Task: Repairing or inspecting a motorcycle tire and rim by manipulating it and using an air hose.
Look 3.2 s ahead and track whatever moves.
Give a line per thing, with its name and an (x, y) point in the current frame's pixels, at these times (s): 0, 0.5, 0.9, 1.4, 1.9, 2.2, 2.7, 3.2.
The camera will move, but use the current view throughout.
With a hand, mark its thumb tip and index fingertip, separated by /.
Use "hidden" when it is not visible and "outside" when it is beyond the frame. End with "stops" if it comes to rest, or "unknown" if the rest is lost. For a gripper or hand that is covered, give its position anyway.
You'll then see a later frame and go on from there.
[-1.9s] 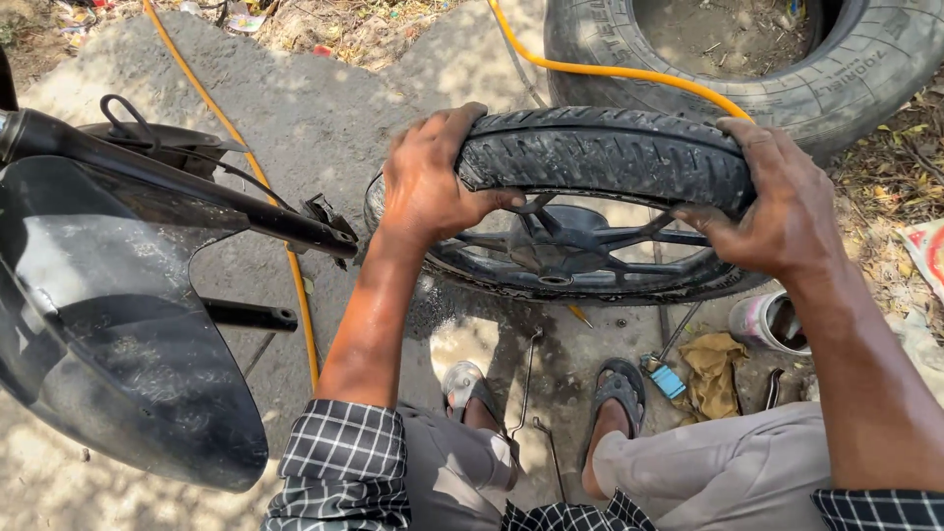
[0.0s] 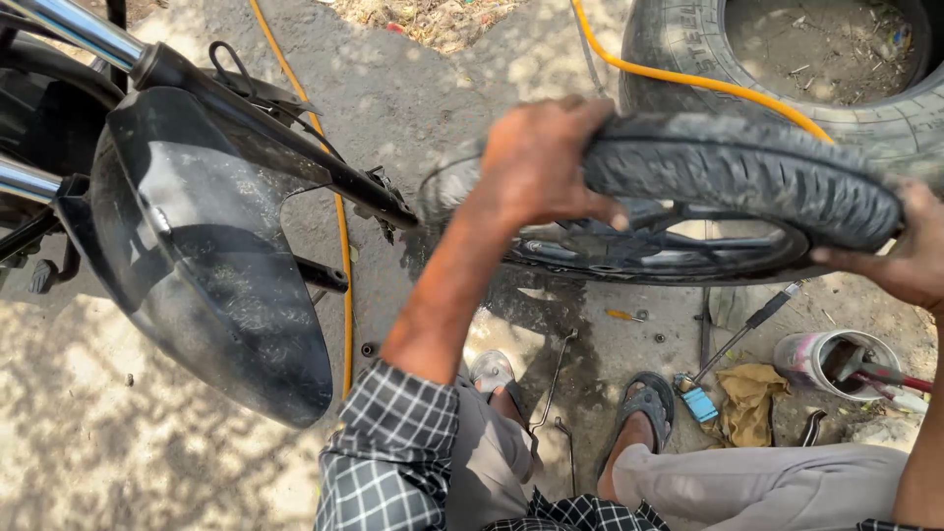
black motorcycle wheel with tire: (679, 199) (682, 201) (681, 213) (684, 197) (704, 174) (717, 205) (705, 202) (711, 185)
left hand: (623, 220)/(614, 95) (598, 219)/(610, 96) (611, 204)/(614, 97) (590, 212)/(590, 97) (568, 179)/(548, 92) (564, 208)/(552, 105) (553, 207)/(544, 134) (550, 200)/(539, 99)
right hand: (822, 248)/(873, 180) (778, 231)/(854, 124) (785, 233)/(867, 167) (777, 224)/(875, 152) (831, 213)/(897, 162) (850, 247)/(933, 168) (851, 256)/(909, 183) (837, 213)/outside

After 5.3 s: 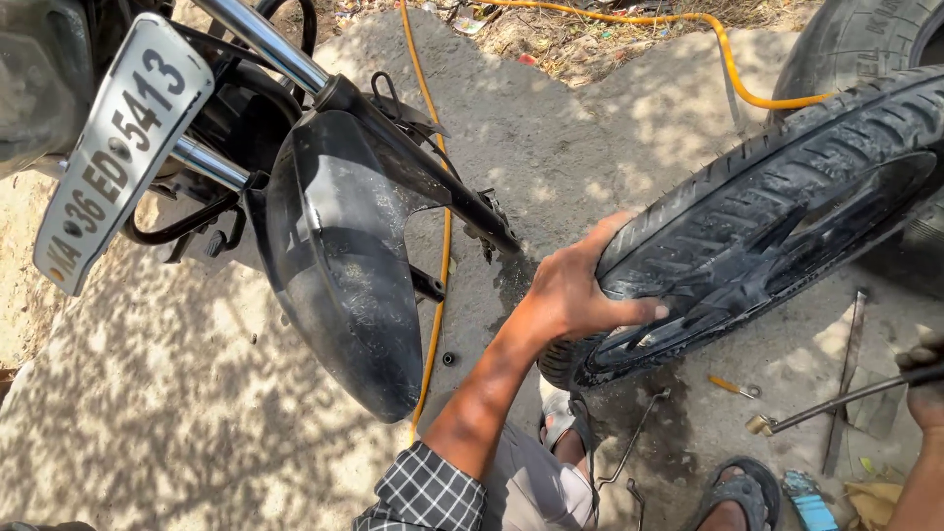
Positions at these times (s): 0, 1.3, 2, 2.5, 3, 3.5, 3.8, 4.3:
black motorcycle wheel with tire: (760, 229) (728, 245) (718, 231) (713, 236) (712, 239) (711, 242) (711, 242) (724, 247)
orange air hose with inflator nozzle: (789, 103) (929, 280) (904, 304) (865, 283) (852, 291) (849, 291) (853, 285) (867, 260)
left hand: (659, 318)/(634, 213) (667, 293)/(623, 220) (668, 295)/(624, 218) (672, 294)/(631, 208) (677, 297)/(635, 214) (678, 300)/(635, 210) (677, 303)/(633, 222) (662, 323)/(623, 230)
right hand: outside/(936, 353) (932, 293)/(924, 265) (927, 333)/(889, 308) (883, 316)/(832, 286) (875, 323)/(823, 292) (869, 328)/(817, 296) (864, 325)/(804, 294) (803, 302)/(764, 285)

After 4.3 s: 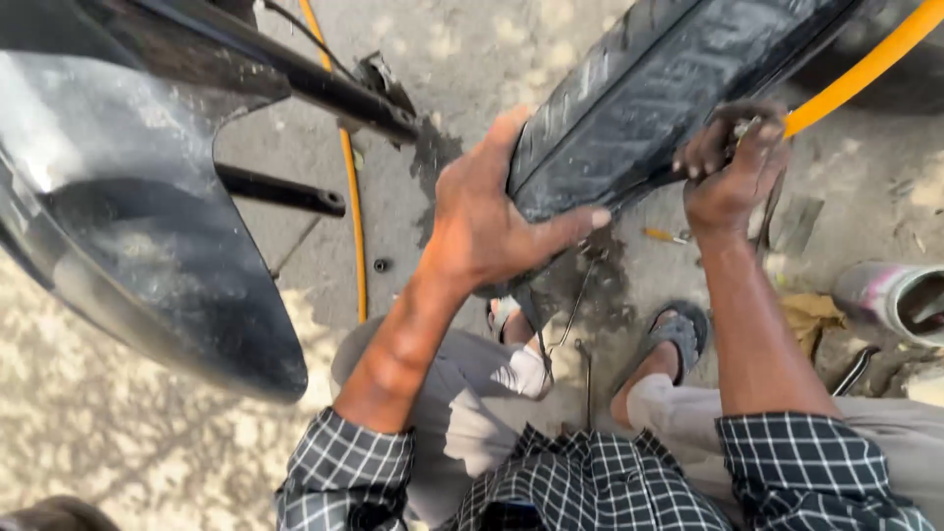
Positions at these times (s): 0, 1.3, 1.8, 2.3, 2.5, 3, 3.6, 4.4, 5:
black motorcycle wheel with tire: (664, 103) (642, 123) (645, 138) (644, 138) (644, 133) (651, 145) (615, 153) (617, 157) (607, 168)
orange air hose with inflator nozzle: (848, 84) (831, 94) (818, 101) (815, 105) (817, 104) (710, 117) (650, 135) (671, 138) (677, 156)
left hand: (600, 218)/(535, 108) (599, 235)/(545, 106) (594, 226)/(554, 103) (596, 225)/(556, 107) (600, 228)/(543, 76) (554, 256)/(494, 116) (516, 252)/(475, 142) (545, 226)/(502, 119) (556, 222)/(507, 114)
right hand: (762, 150)/(718, 138) (760, 142)/(712, 126) (761, 141)/(714, 124) (760, 141)/(713, 126) (759, 144)/(712, 126) (635, 200)/(615, 176) (584, 228)/(592, 199) (596, 228)/(603, 199) (607, 230)/(598, 194)

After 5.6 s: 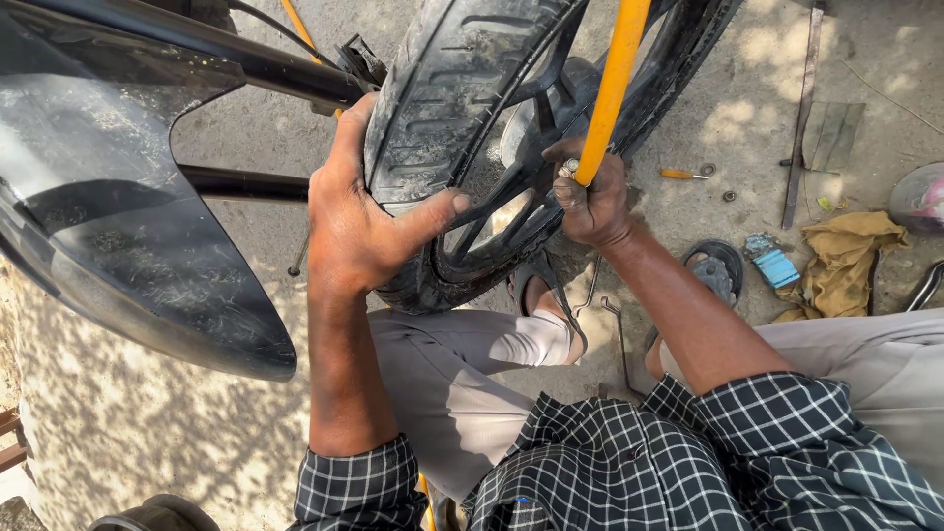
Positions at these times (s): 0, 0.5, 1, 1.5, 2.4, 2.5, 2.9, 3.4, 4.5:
black motorcycle wheel with tire: (516, 118) (520, 122) (551, 109) (550, 108) (548, 119) (547, 119) (538, 118) (520, 171) (674, 94)
orange air hose with inflator nozzle: (612, 89) (606, 93) (588, 73) (584, 72) (590, 85) (588, 86) (621, 57) outside (847, 200)
left hand: (460, 196)/(395, 96) (461, 198)/(397, 95) (460, 193)/(399, 94) (461, 197)/(400, 96) (462, 198)/(408, 96) (463, 198)/(406, 97) (484, 172)/(406, 82) (515, 131)/(430, 11) (473, 41)/outside
right hand: (555, 181)/(552, 154) (550, 184)/(554, 157) (544, 181)/(552, 141) (541, 183)/(549, 136) (545, 184)/(550, 154) (544, 185)/(544, 154) (569, 164)/(563, 135) (915, 120)/(939, 128) (926, 102)/outside

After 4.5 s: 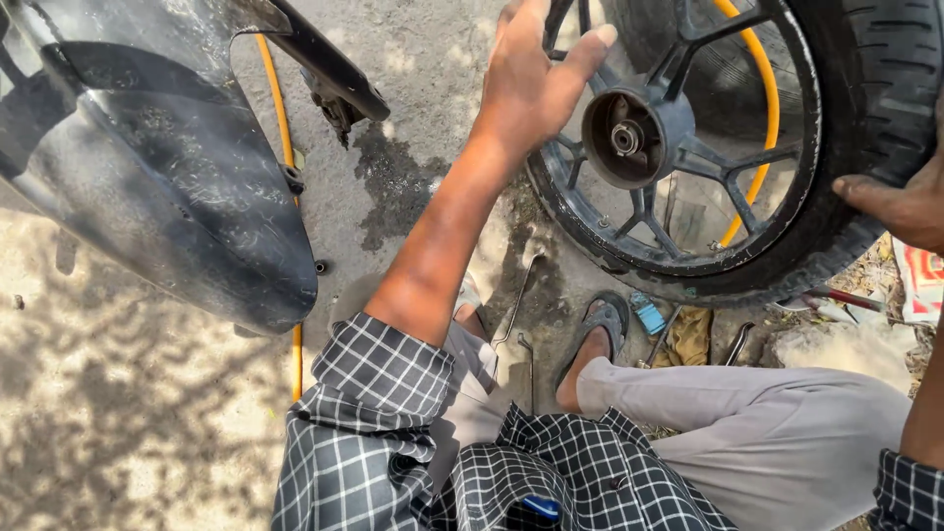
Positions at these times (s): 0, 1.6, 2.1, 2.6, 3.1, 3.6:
black motorcycle wheel with tire: (708, 133) (703, 108) (740, 112) (725, 101) (718, 96) (713, 85)
left hand: (605, 39)/outside (573, 92)/outside (538, 88)/(512, 34) outside/(470, 32) outside (512, 15)/outside
right hand: (836, 181)/(868, 130) (851, 107)/(922, 61) unknown

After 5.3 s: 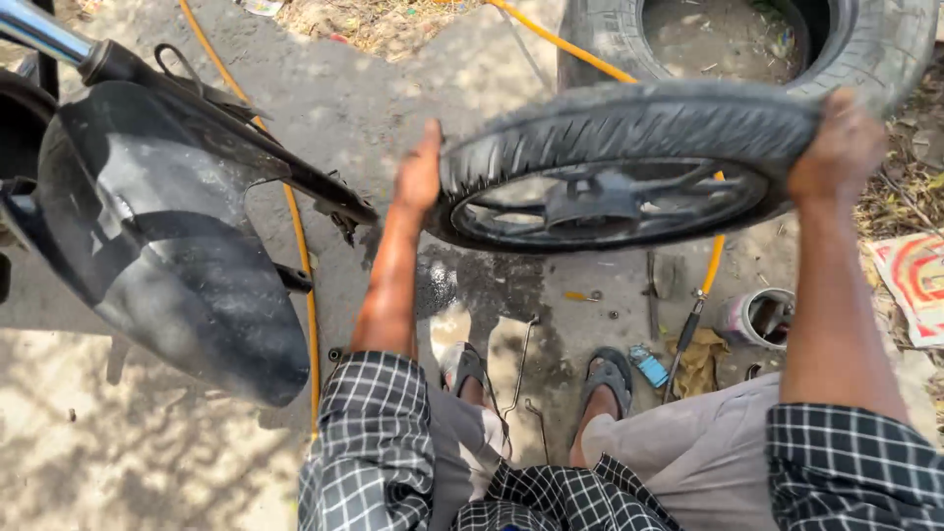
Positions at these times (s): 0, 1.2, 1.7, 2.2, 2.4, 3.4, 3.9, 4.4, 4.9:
black motorcycle wheel with tire: (612, 174) (629, 103) (663, 45) (687, 149) (611, 169) (630, 122) (671, 61) (644, 129) (642, 162)
left hand: (424, 123)/(437, 131) (331, 54)/(368, 97) outside (464, 118)/(458, 122) (445, 131)/(439, 114) (361, 47)/(398, 78) (347, 22)/(351, 9) (413, 146)/(446, 135) (471, 141)/(469, 143)

